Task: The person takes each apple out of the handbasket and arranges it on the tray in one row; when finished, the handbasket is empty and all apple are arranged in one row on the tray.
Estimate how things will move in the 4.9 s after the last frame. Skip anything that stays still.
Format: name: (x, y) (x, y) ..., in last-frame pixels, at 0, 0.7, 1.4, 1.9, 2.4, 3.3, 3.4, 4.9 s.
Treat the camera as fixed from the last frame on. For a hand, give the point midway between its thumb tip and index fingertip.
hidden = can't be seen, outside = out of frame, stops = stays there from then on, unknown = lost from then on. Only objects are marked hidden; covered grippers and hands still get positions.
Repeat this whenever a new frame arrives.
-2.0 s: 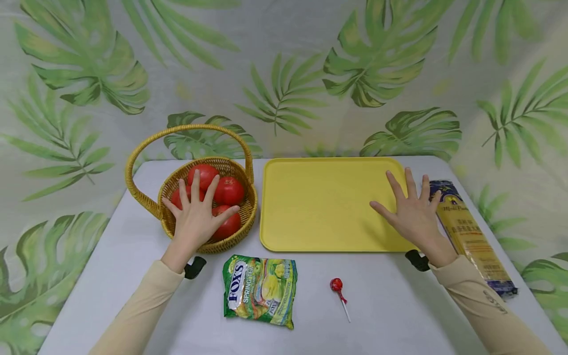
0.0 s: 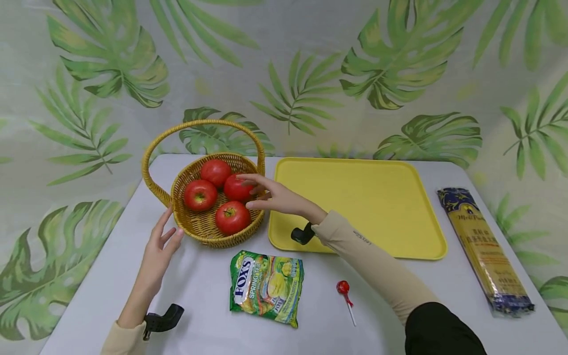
red apple: (232, 218) (232, 218) (229, 219) (228, 215) (249, 195) (297, 194) (296, 196) (293, 198)
left hand: (184, 218) (197, 221) stops
right hand: (248, 191) (231, 209) (230, 221) (228, 212) (249, 192) (295, 189) (294, 192) (247, 184)

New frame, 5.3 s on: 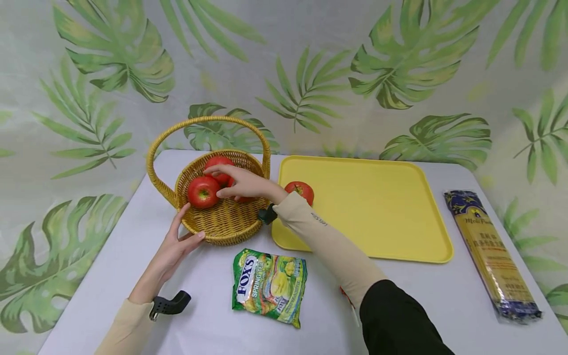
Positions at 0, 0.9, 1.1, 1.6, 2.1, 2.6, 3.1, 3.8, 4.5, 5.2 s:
red apple: (204, 192) (201, 194) (201, 194) (204, 194) (214, 191) (249, 184) (309, 176) (336, 201) stops
right hand: (216, 183) (203, 194) (204, 194) (207, 193) (218, 188) (253, 178) (314, 172) (339, 193) (335, 184) (255, 190)

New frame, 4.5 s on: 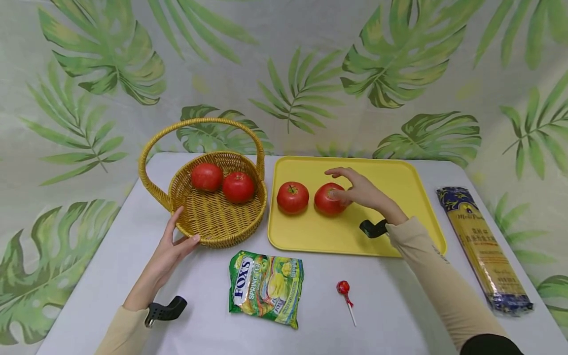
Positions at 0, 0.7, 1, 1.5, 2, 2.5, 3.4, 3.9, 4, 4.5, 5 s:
red apple: (239, 187) (239, 187) (239, 187) (237, 188) (238, 191) (227, 190) (284, 184) (327, 178) (334, 179) (363, 183) (372, 198)
right hand: (329, 184) (250, 191) (233, 190) (230, 198) (234, 197) (225, 194) (285, 178) (331, 168) (338, 170) (369, 171) (379, 187)

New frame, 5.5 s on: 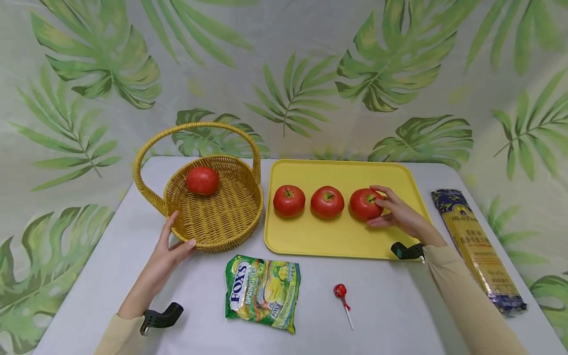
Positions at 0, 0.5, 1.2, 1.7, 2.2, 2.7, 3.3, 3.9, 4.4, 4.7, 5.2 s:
red apple: (202, 180) (202, 180) (202, 180) (202, 180) (202, 180) (200, 184) (195, 201) (194, 203) (200, 197) (204, 191) (248, 191)
right hand: (376, 193) (355, 189) (255, 187) (221, 172) (211, 168) (204, 178) (195, 197) (197, 201) (199, 194) (206, 188) (249, 188)

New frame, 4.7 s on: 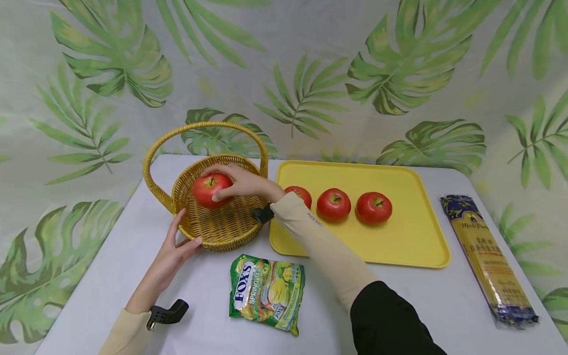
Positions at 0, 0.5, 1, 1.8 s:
red apple: (212, 190) (255, 191) (332, 183) (415, 193)
right hand: (213, 187) (256, 188) (333, 179) (416, 185)

